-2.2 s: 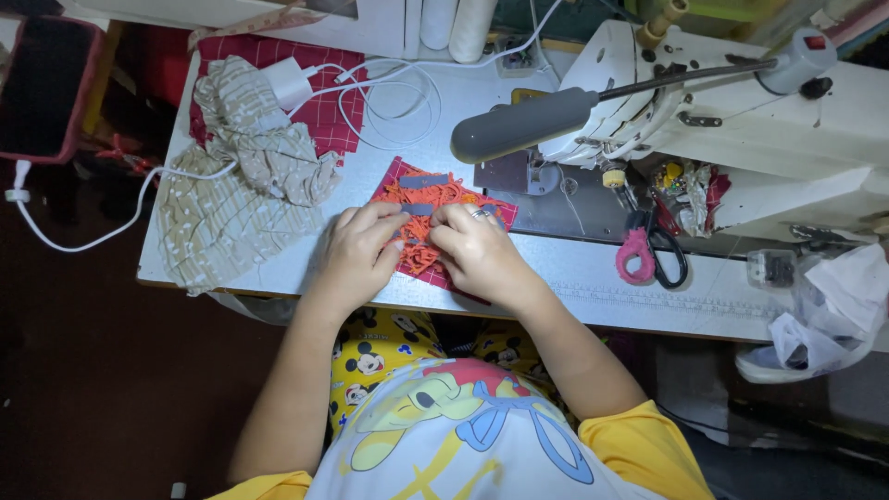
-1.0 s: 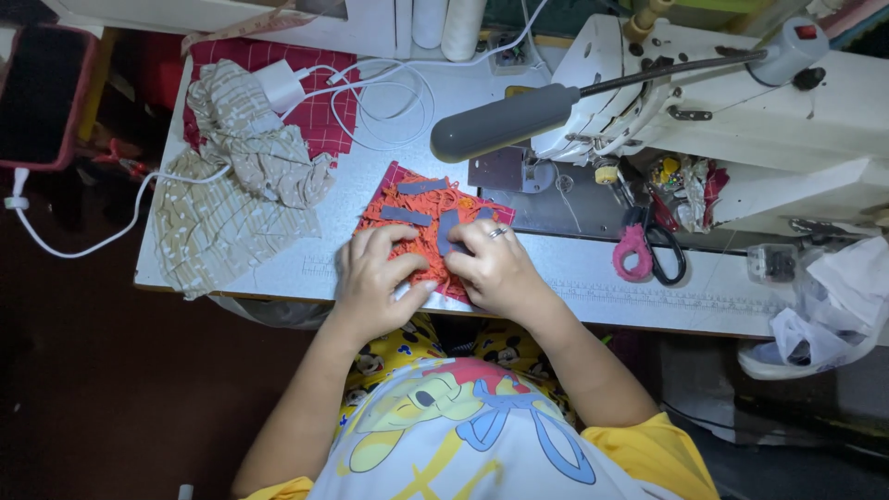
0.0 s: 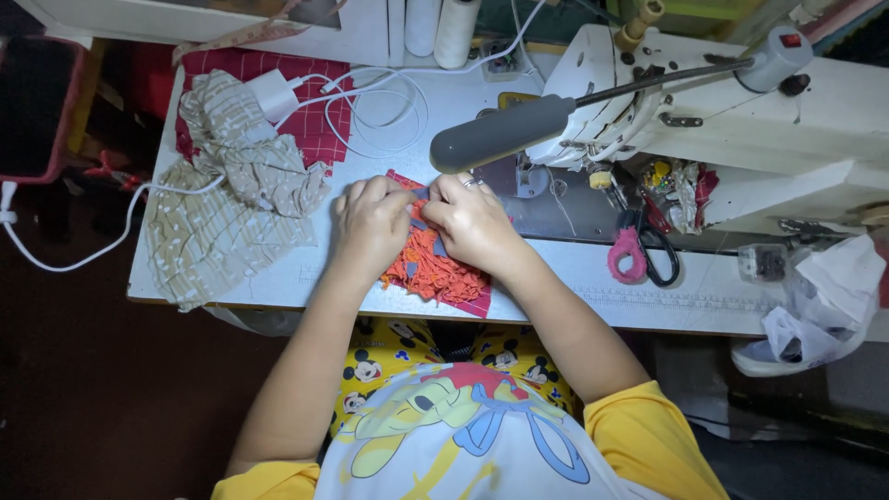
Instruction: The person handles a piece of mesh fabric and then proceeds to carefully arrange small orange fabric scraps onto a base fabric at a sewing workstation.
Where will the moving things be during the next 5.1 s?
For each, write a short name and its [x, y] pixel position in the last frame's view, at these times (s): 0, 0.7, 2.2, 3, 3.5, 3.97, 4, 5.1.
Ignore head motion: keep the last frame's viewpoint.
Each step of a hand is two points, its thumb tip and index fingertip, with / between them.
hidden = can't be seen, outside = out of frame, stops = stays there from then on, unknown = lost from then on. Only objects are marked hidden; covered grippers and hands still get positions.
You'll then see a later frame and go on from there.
red checked fabric square topped with orange scraps: [424, 250] [441, 244] [445, 264] [435, 252] [424, 235] stops
grey fabric strip: hidden hidden hidden hidden [470, 211] [454, 214] [452, 209] [433, 191]
grey fabric strip: hidden [479, 243] [460, 259] [449, 241] [462, 240] [468, 247] stops
left hand: [404, 213]/[413, 207] [451, 245]/[447, 208] [442, 230]/[438, 226] [429, 214]/[434, 185] [438, 241]/[434, 230] [426, 224]/[432, 212] [430, 220]/[433, 204] [441, 259]/[438, 233]
right hand: [432, 217]/[433, 219] [492, 219]/[481, 212] [475, 251]/[462, 240] [453, 213]/[459, 206] [473, 221]/[466, 209] [466, 209]/[470, 206] [465, 206]/[469, 204] [470, 213]/[467, 215]

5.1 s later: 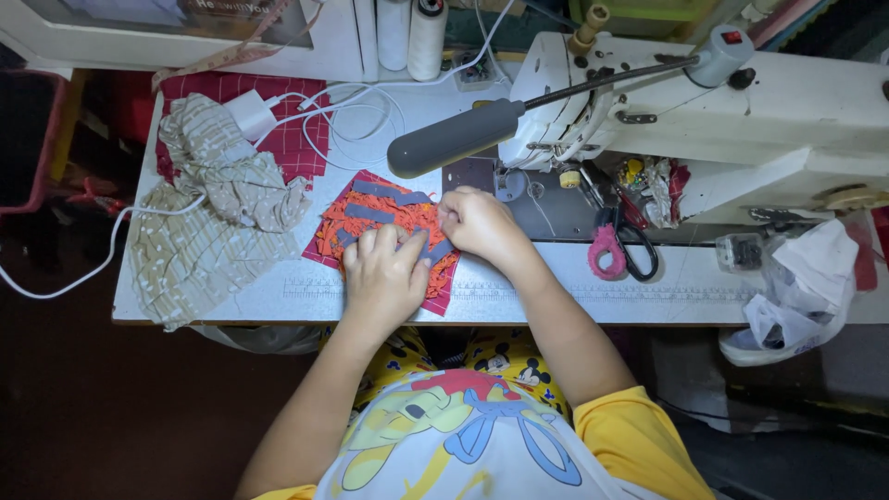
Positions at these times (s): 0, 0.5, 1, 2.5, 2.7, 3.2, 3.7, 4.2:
grey fabric strip: [413, 199] [413, 202] [444, 204] [436, 215] stops
left hand: [423, 265]/[420, 239] [431, 258]/[425, 232] [415, 221]/[413, 196] [434, 235]/[429, 209] [417, 223]/[426, 214] [429, 243]/[429, 229] [433, 243]/[428, 212] [431, 244]/[430, 218]
right hand: [450, 218]/[448, 220] [426, 203]/[425, 196] [454, 210]/[450, 211] [465, 213]/[466, 211] [448, 227]/[450, 223] [458, 205]/[447, 199] [447, 215]/[444, 212] [450, 210]/[442, 201]

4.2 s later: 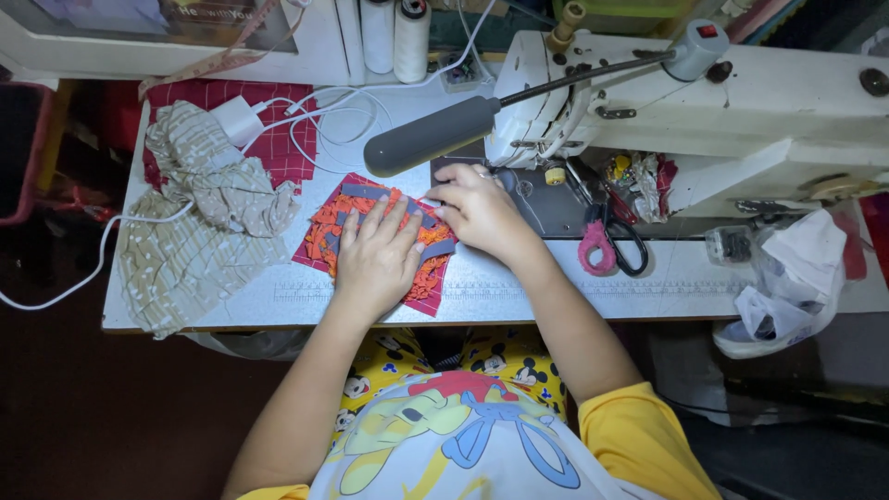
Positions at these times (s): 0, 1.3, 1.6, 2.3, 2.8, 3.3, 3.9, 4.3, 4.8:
red checked fabric square topped with orange scraps: [382, 246] [382, 246] [382, 246] [382, 246] [382, 246] [382, 246] [382, 246] [382, 246] [364, 243]
grey fabric strip: [438, 250] [438, 250] [432, 252] [442, 245] [445, 247] [446, 245] [440, 244] [435, 243] [424, 226]
left hand: [421, 244]/[419, 218] [404, 236]/[412, 208] [421, 261]/[421, 249] [424, 258]/[418, 255] [427, 254]/[427, 231] [442, 262]/[432, 257] [429, 254]/[425, 240] [380, 255]/[385, 244] [377, 293]/[371, 280]
right hand: [439, 210]/[431, 201] [460, 234]/[459, 231] [451, 246]/[455, 240] [446, 228]/[451, 223] [445, 229]/[454, 228] [449, 225]/[454, 224] [434, 227]/[439, 224] [445, 240]/[429, 226] [426, 283]/[419, 265]

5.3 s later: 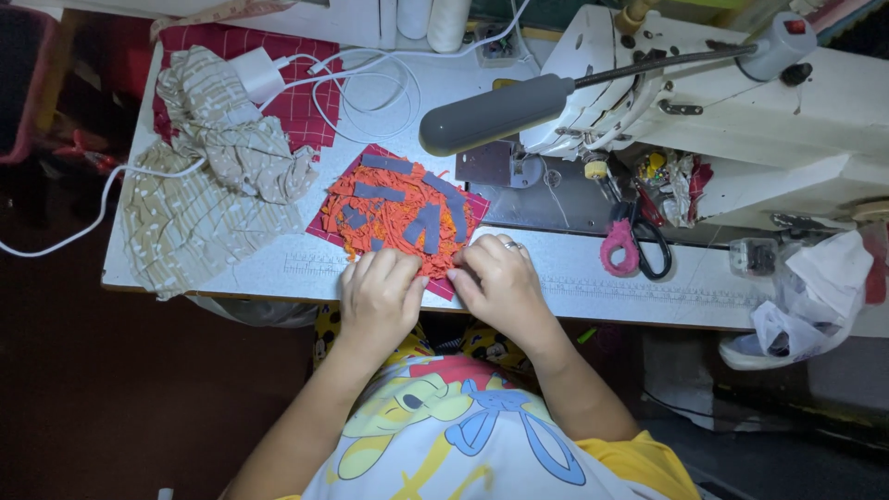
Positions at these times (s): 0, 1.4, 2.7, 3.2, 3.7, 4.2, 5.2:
left hand: [424, 280]/[418, 265] [415, 257]/[412, 251] [356, 255]/[356, 241] [341, 253]/[336, 226] [360, 252]/[355, 230] [363, 249]/[366, 231] [403, 252]/[404, 241]
right hand: [452, 269]/[456, 265] [448, 248]/[451, 249] [421, 262]/[428, 250] [408, 255]/[413, 255] [384, 251]/[393, 250] [403, 247]/[402, 242] [439, 226]/[430, 215]

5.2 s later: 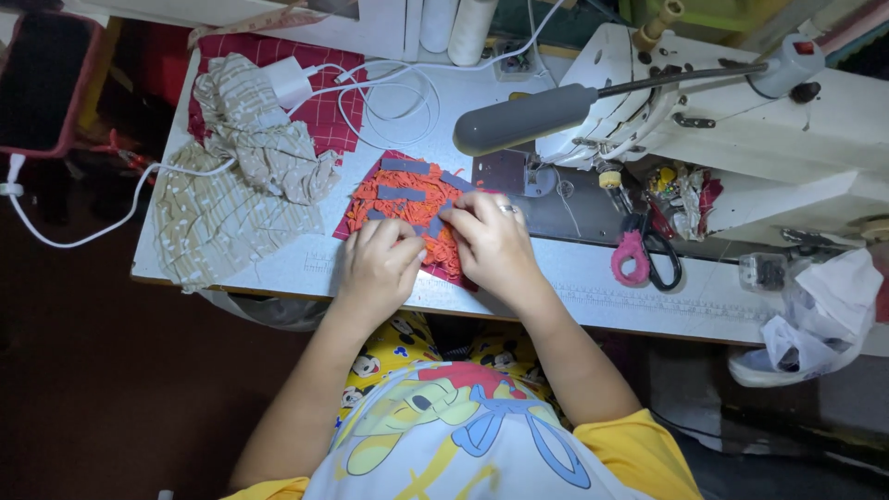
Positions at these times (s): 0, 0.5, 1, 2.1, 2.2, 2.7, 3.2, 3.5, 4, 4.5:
red checked fabric square topped with orange scraps: [417, 215] [417, 219] [417, 219] [416, 228] [415, 228] [424, 232] [437, 228] [432, 233] [425, 233] [432, 226]
grey fabric strip: [438, 222] [448, 233] [444, 247] hidden hidden [415, 255] stops
left hand: [420, 254]/[421, 244] [437, 266]/[439, 259] [424, 269]/[428, 264] [469, 265]/[466, 219] [468, 270]/[467, 222] [371, 216]/[359, 191] [381, 173]/[376, 133] [385, 140]/[395, 107] [400, 166]/[408, 155] [405, 154]/[421, 140]
right hand: [456, 230]/[448, 219] [454, 228]/[451, 225] [468, 243]/[451, 245] [487, 195]/[491, 194] [484, 197]/[489, 197] [478, 187]/[470, 185] [474, 189]/[460, 174] [480, 205]/[468, 193] [455, 171]/[451, 158] [466, 149]/[470, 158]

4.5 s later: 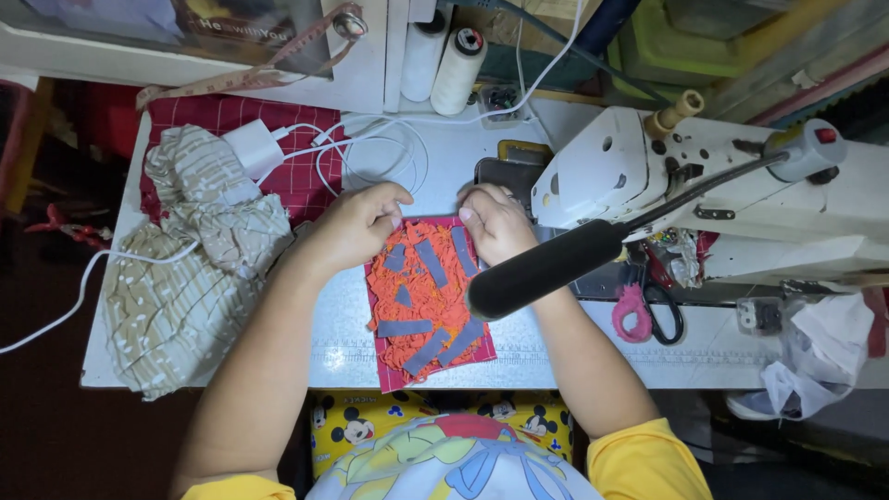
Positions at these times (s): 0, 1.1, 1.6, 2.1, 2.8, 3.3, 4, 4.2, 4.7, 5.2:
grey fabric strip: [431, 264] [438, 257] hidden hidden hidden [413, 245] [417, 253] [421, 254] [417, 254] [434, 254]
left hand: [394, 224]/[411, 207] [404, 241]/[407, 232] [382, 258]/[380, 252] [386, 258]/[387, 258] [391, 257]/[390, 248] [393, 250]/[393, 244] [388, 255]/[381, 253] [380, 256]/[385, 256] [398, 248]/[395, 243] [402, 241]/[409, 232]
right hand: [459, 211]/[464, 219] [429, 240]/[432, 231] [426, 240]/[429, 233] [409, 258]/[416, 254] [412, 255]/[419, 252] [420, 244]/[425, 245] [429, 254]/[432, 256] [431, 253]/[436, 255] [427, 254]/[431, 259] [443, 255]/[445, 255]

